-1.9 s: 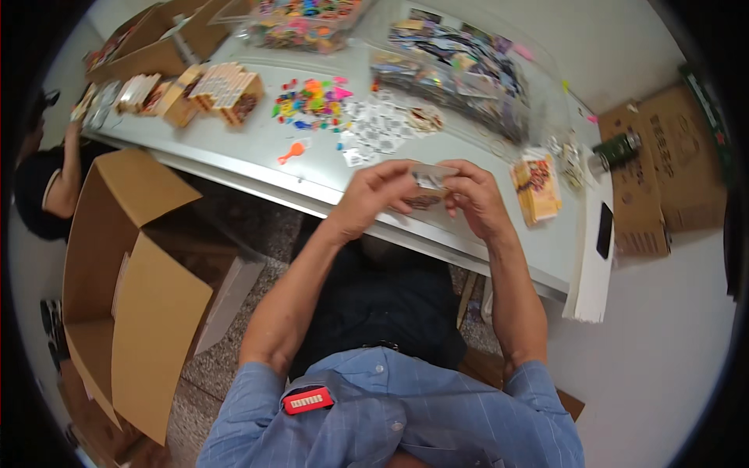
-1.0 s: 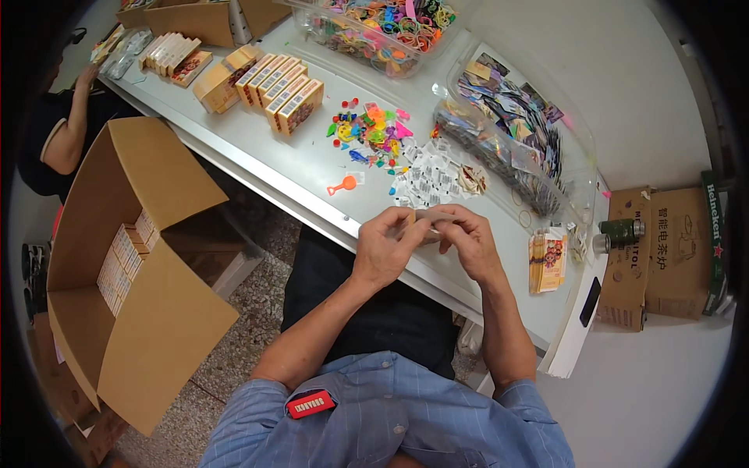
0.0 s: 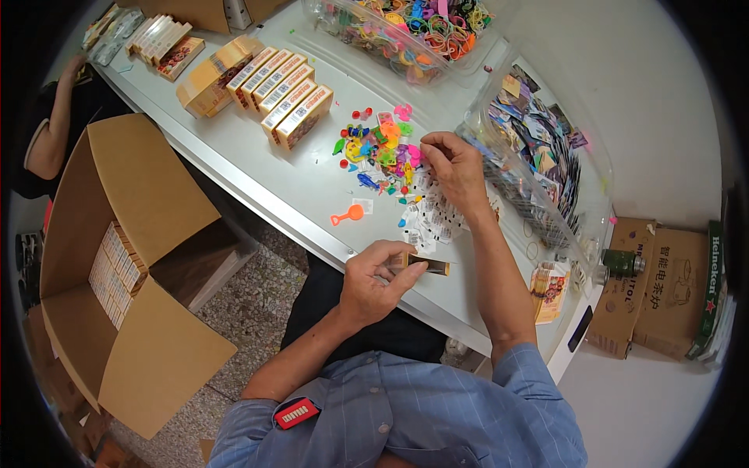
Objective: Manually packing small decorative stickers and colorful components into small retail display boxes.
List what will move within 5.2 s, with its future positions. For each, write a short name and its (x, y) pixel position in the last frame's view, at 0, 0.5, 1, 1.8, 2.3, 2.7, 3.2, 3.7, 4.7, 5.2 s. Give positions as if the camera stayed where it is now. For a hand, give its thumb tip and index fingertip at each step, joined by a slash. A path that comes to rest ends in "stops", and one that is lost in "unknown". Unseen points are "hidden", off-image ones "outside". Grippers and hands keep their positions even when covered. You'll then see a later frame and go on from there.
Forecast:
small yellow printed retail box: (424, 266) (419, 247) (412, 236) (417, 234) (416, 230) (414, 226) (419, 233) (431, 253) (439, 281) (438, 289)
round magenta plastic toy: (412, 154) (422, 155) (448, 242) hidden hidden hidden hidden hidden hidden hidden
pink winged plastic toy: (426, 160) (426, 160) (426, 160) (426, 160) (420, 154) (440, 159) (440, 246) hidden hidden hidden
left hand: (418, 267)/(415, 251) (411, 253)/(405, 235) (408, 247)/(399, 222) (409, 252)/(402, 226) (410, 246)/(401, 220) (408, 243)/(401, 216) (413, 247)/(408, 221) (424, 267)/(422, 239) (444, 267)/(443, 257) (437, 278)/(444, 268)
right hand: (424, 148)/(422, 142) (411, 151)/(411, 135) (446, 241)/(455, 234) (442, 172)/(447, 159) (425, 158)/(427, 148) (448, 172)/(444, 167) (460, 250)/(450, 248) (478, 251)/(463, 238) (468, 279)/(462, 260) (459, 296)/(463, 285)

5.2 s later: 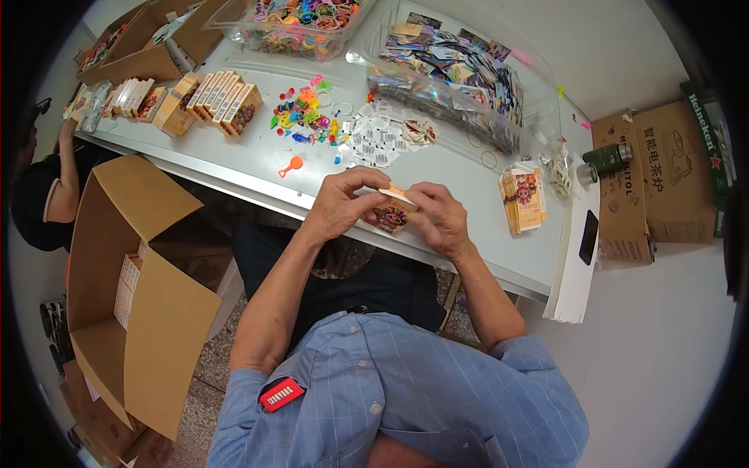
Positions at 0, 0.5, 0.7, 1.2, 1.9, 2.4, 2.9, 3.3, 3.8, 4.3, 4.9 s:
small yellow printed retail box: (391, 211) (388, 207) (390, 207) (388, 208) (389, 207) (250, 113) (247, 102) (256, 104) stops
small yellow printed retail box: hidden hidden hidden hidden hidden hidden hidden (523, 200) (523, 200) (523, 200) (520, 184)
left hand: (383, 198)/(387, 188) (379, 200)/(389, 186) (385, 201)/(392, 188) (390, 187)/(394, 184) (385, 202)/(390, 180) (249, 132)/(239, 121) (250, 118)/(226, 110) (330, 171)/(280, 145) (340, 153)/(292, 126) (352, 145)/(311, 115) (344, 148)/(320, 123)
right hand: (412, 210)/(408, 195) (404, 209)/(402, 192) (408, 204)/(405, 191) (411, 196)/(406, 188) (411, 205)/(407, 194) (351, 193)/(345, 183) (392, 215)/(388, 208) (425, 185)/(424, 175) (419, 181)/(419, 175) (421, 175)/(420, 170) (505, 197)/(555, 182)

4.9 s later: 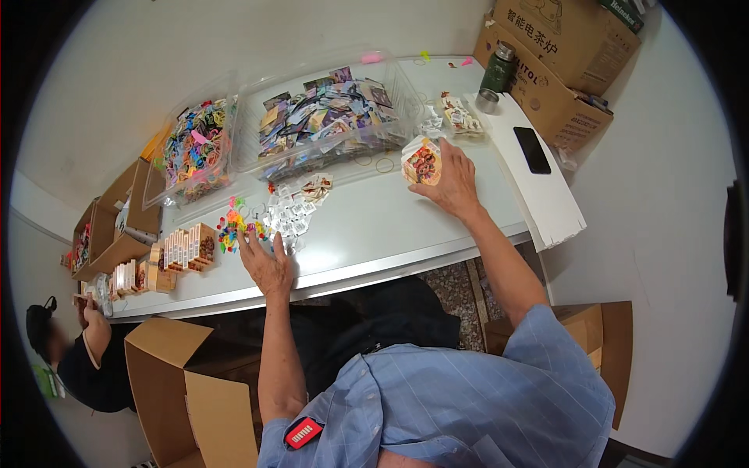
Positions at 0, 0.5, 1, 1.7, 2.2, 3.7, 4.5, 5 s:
small yellow printed retail box: (423, 163) (415, 173) (408, 191) (390, 200) (325, 279) (338, 262) stops
left hand: (276, 237)/(250, 230) (275, 239)/(251, 233) (275, 240)/(252, 234) (283, 252)/(255, 243) (329, 291)/(323, 244) (325, 265)/(321, 248) (319, 263)/(320, 250) (321, 261)/(323, 248)
right hand: (417, 183)/(446, 137) (413, 187)/(435, 143) (413, 194)/(425, 166) (398, 199)/(405, 193) (335, 271)/(328, 271) (345, 254)/(338, 239) (348, 259)/(336, 245) (344, 256)/(336, 247)

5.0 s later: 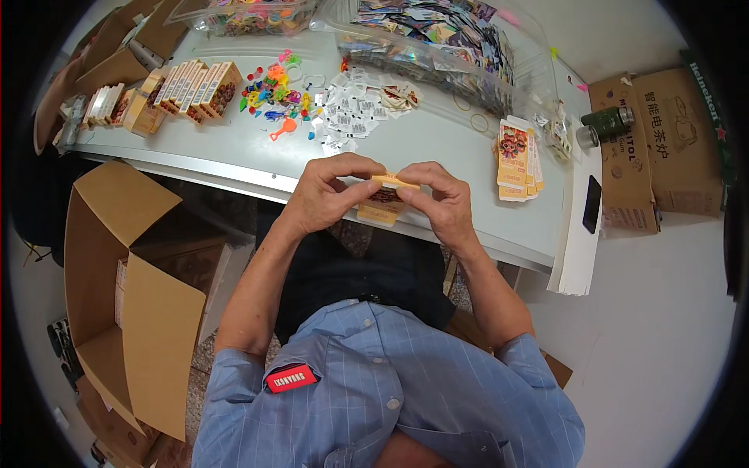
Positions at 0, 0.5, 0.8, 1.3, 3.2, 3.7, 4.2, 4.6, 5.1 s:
small yellow printed retail box: (384, 198) (383, 196) (383, 197) (385, 196) (219, 170) (221, 183) (218, 171) (219, 178) (308, 154)
small green plastic toy: hidden hidden hidden hidden hidden hidden hidden (285, 90) (298, 115)
left hand: (374, 186)/(383, 172) (372, 180)/(381, 172) (370, 186)/(382, 174) (373, 188)/(381, 170) (221, 189)/(209, 181) (224, 202)/(213, 193) (219, 188)/(209, 182) (222, 196)/(212, 190) (297, 174)/(288, 152)
right hand: (403, 194)/(399, 179) (405, 184)/(398, 175) (407, 191)/(400, 178) (407, 194)/(402, 176) (288, 130)/(286, 120) (292, 124)/(290, 117) (279, 79)/(288, 75) (281, 98)/(296, 84) (308, 122)/(291, 104)

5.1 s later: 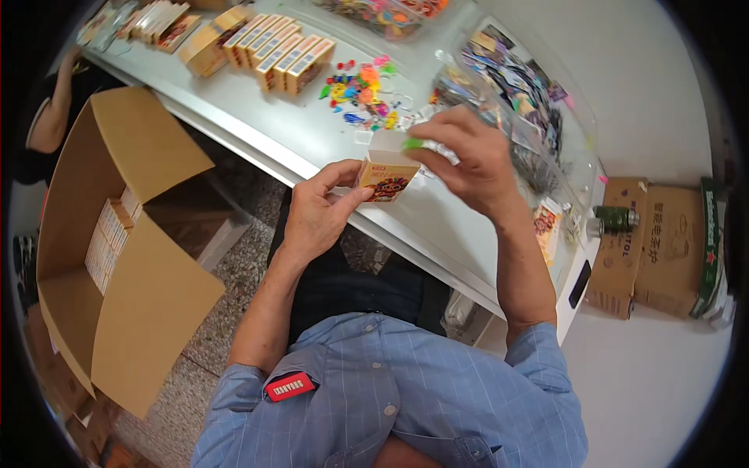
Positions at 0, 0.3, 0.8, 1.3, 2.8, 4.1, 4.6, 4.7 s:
small yellow printed retail box: (387, 175) (405, 190) (409, 192) (371, 154) (372, 144) (405, 195) (410, 218) (418, 225)
small green plastic toy: (413, 144) (417, 176) (414, 182) (491, 192) hidden hidden hidden hidden
shiny picture card: hidden hidden hidden hidden (487, 51) (434, 170) (417, 200) (424, 209)
left hand: (370, 191)/(365, 164) (389, 202)/(389, 177) (390, 208)/(389, 182) (359, 176)/(349, 152) (363, 163)/(352, 143) (376, 212)/(382, 183) (391, 228)/(393, 201) (399, 237)/(402, 209)
right hand: (416, 153)/(415, 131) (425, 180)/(424, 153) (424, 195)/(429, 169) (508, 181)/(491, 183) (485, 52)/(493, 53) (471, 172)/(474, 163) (505, 163)/(484, 171) (496, 162)/(474, 163)

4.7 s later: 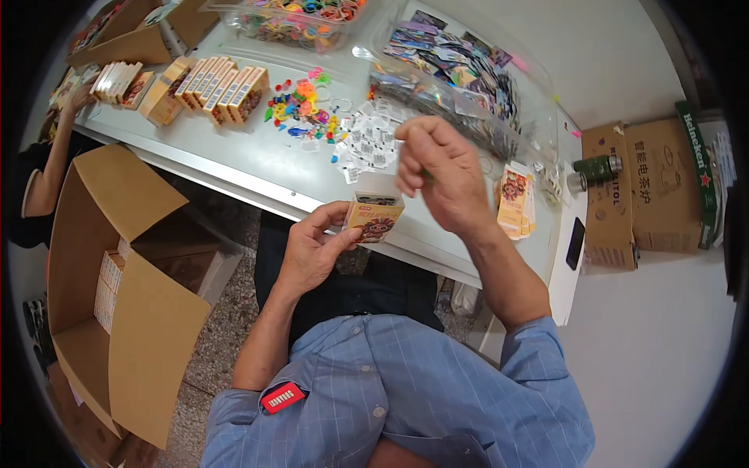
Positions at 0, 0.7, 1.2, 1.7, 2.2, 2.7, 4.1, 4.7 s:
small yellow printed retail box: (374, 216) (381, 218) (380, 199) (382, 196) (383, 198) (384, 198) (382, 210) (385, 212)
shiny picture card: (377, 200) (382, 202) (382, 191) (384, 187) (384, 187) (380, 189) (386, 199) (386, 210)
small decorative sticker: hidden hidden (430, 136) (431, 135) (427, 171) hidden hidden hidden
left hand: (358, 231)/(356, 205) (362, 234)/(358, 208) (362, 216)/(361, 193) (365, 215)/(363, 194) (366, 213)/(364, 192) (368, 216)/(366, 193) (368, 216)/(371, 188) (364, 226)/(370, 201)
right hand: (415, 132)/(396, 140) (440, 185)/(438, 171) (443, 152)/(447, 136) (438, 143)/(439, 140) (430, 180)/(428, 170) (407, 189)/(397, 168) (404, 207)/(413, 181) (389, 128)/(388, 122)

